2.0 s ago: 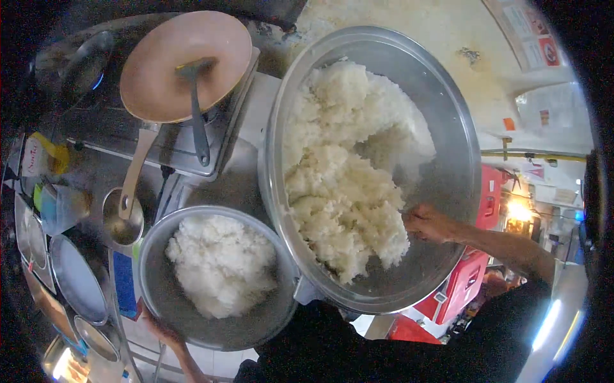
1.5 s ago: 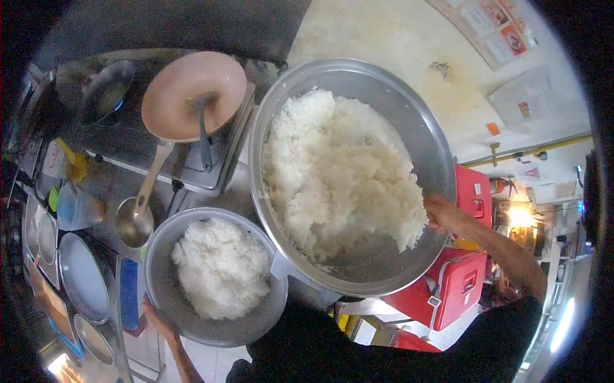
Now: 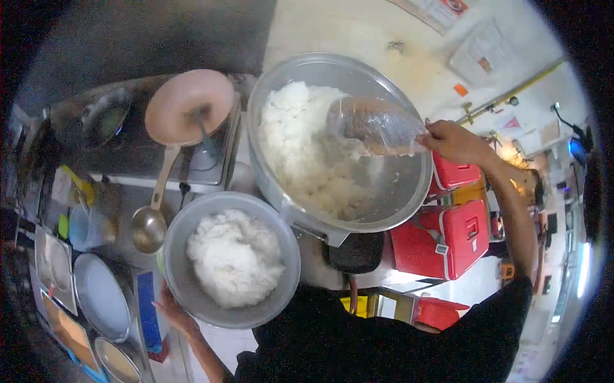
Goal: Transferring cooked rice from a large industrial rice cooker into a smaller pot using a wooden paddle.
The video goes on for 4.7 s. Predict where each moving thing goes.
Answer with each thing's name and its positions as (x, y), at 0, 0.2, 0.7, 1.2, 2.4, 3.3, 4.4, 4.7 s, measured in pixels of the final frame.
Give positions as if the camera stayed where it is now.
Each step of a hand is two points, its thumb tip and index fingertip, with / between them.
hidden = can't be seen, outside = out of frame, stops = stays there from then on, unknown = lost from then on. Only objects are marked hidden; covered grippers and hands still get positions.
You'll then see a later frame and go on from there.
wooden rice paddle: (408, 134) (398, 138) (402, 159) (385, 121) (358, 196) (345, 180) (307, 233) (275, 246)
left hand: (152, 302)/(163, 279) (145, 293)/(157, 273) (147, 291)/(157, 276) (145, 293)/(154, 275) (152, 285)/(162, 278) (154, 275)/(164, 266) (148, 297)/(160, 275) (155, 311)/(167, 289)
right hand: (420, 142)/(430, 146) (402, 142)/(411, 137) (417, 158)/(420, 154) (385, 122)/(382, 120) (354, 194)/(382, 208) (345, 174)/(363, 183) (327, 245)/(311, 232) (303, 258)/(289, 242)

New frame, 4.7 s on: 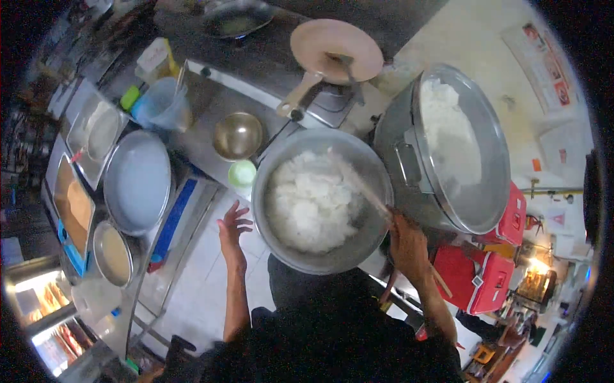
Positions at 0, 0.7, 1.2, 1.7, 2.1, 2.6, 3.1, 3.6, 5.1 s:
wooden rice paddle: (380, 206) (517, 165) (503, 139) (492, 132) (492, 155) (516, 159) (496, 142) (493, 171) (480, 128)
left hand: (217, 216)/(238, 200) (232, 195)/(242, 181) (244, 192)/(241, 186) (232, 204)/(220, 194) (242, 207)/(242, 188) (244, 202)/(242, 187) (238, 204)/(232, 192) (242, 215)/(222, 202) (228, 208)/(216, 199)
right hand: (398, 227)/(395, 207) (523, 182)/(525, 176) (505, 141)/(507, 139) (490, 136)/(497, 131) (497, 162)/(498, 160) (518, 161)/(518, 153) (488, 144)/(496, 145) (492, 172)/(503, 175) (469, 129)/(470, 128)

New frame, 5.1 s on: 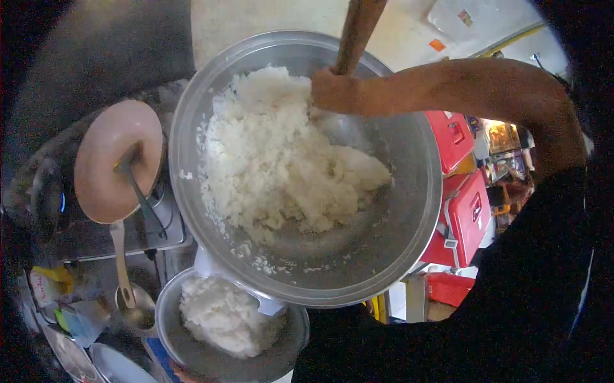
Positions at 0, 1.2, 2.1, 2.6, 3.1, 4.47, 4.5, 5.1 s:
wooden rice paddle: (341, 77) (361, 188) (415, 168) (273, 317) (311, 361) (332, 168) (331, 168) (356, 178)
left hand: (185, 368)/(175, 360) (179, 379)/(172, 350) (180, 363)/(168, 345) outside/(176, 362) (181, 375)/(174, 351) (185, 371)/(183, 356) (185, 368)/(183, 354) (179, 374)/(175, 347)
right hand: (327, 90)/(327, 88) (350, 200)/(379, 189) (411, 171)/(399, 165) (314, 323)/(282, 314) (349, 374)/(336, 361) (326, 187)/(338, 171) (323, 187)/(333, 170) (347, 195)/(355, 184)

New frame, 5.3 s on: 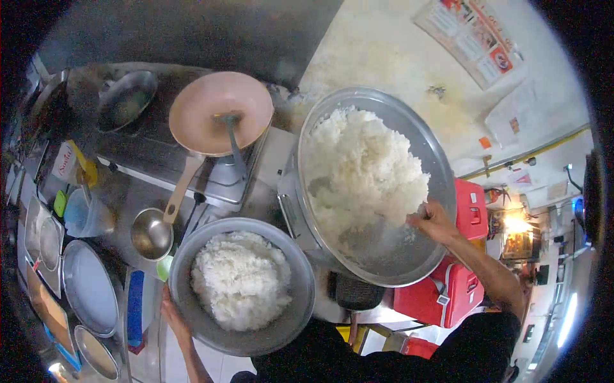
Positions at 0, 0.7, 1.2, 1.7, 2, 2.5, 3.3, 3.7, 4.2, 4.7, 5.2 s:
wooden rice paddle: (420, 213) (284, 290) (317, 315) (460, 172) (421, 116) (403, 124) (433, 202) (438, 152) (417, 152) (419, 160) (409, 178)
left hand: (163, 300)/(170, 281) (147, 332)/(155, 304) (167, 315)/(168, 292) (160, 312)/(163, 288) (168, 315)/(159, 295) (169, 312)/(160, 301) (163, 308)/(156, 292) (166, 309)/(162, 298) (169, 320)/(160, 303) (162, 312)/(157, 298) (166, 317)/(161, 304)
right hand: (404, 218)/(414, 222) (315, 307)/(297, 285) (346, 344)/(339, 332) (470, 184)/(472, 176) (425, 117)/(428, 109) (401, 126)/(409, 119) (437, 213)/(436, 204) (441, 152)/(443, 147) (418, 152)/(433, 156) (418, 160)/(433, 166) (404, 168)/(415, 184)

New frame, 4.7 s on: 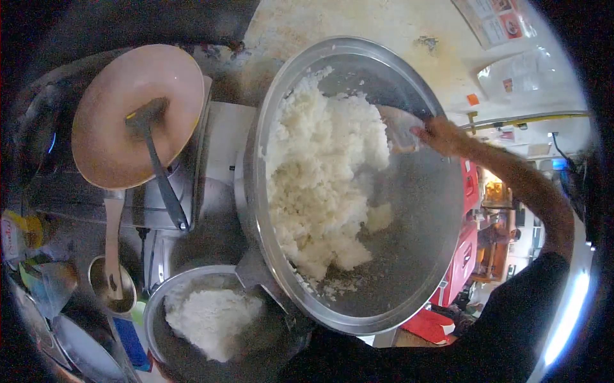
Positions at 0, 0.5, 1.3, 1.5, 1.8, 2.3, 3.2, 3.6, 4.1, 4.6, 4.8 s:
wooden rice paddle: (414, 131) (403, 157) (404, 217) (439, 236) (480, 287) (282, 335) (300, 372) (456, 293) (435, 155) (385, 242) (382, 248)
left hand: (162, 372)/(149, 353) (168, 373)/(156, 357) (173, 375)/(155, 348) (169, 376)/(154, 346) (162, 376)/(157, 345) outside/(163, 357) (183, 367)/(178, 350) (165, 375)/(162, 347) (141, 364)/(141, 341) (157, 364)/(149, 348) (158, 373)/(153, 349)
right hand: (414, 134)/(430, 138) (399, 146)/(410, 162) (400, 228)/(395, 221) (439, 228)/(428, 234) (482, 281)/(478, 268) (317, 350)/(294, 337) outside/(314, 371) (473, 320)/(472, 295) (427, 166)/(436, 153) (388, 244)/(403, 244) (376, 245)/(386, 250)

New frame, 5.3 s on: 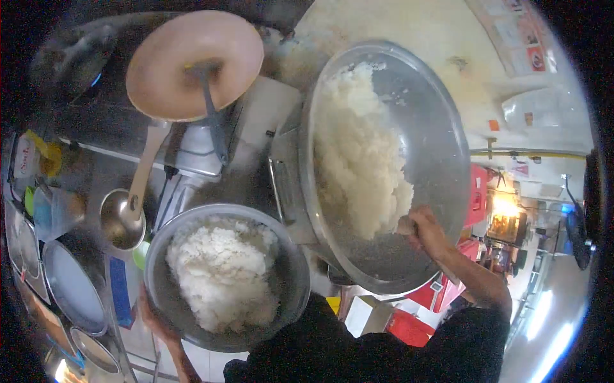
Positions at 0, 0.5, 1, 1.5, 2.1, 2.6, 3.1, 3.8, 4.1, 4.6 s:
wooden rice paddle: (407, 225) (463, 249) (277, 278) (290, 307) (451, 183) (446, 208) (404, 209) (376, 179) (408, 176) (406, 126)
left hand: (149, 300)/(144, 284) (146, 306)/(143, 277) (150, 341)/(149, 306) (150, 315)/(148, 288) (137, 309)/(140, 277) (137, 311)/(136, 284) (138, 317)/(140, 288) (155, 306)/(151, 289) (150, 318)/(149, 287) (149, 314)/(146, 287)
right hand: (410, 209)/(405, 224) (474, 230)/(464, 239) (305, 300)/(289, 280) (319, 345)/(313, 336) (459, 198)/(461, 189) (454, 217)/(462, 212) (413, 223)/(420, 224) (379, 178)/(390, 171) (399, 186)/(412, 168) (414, 138)/(421, 121)

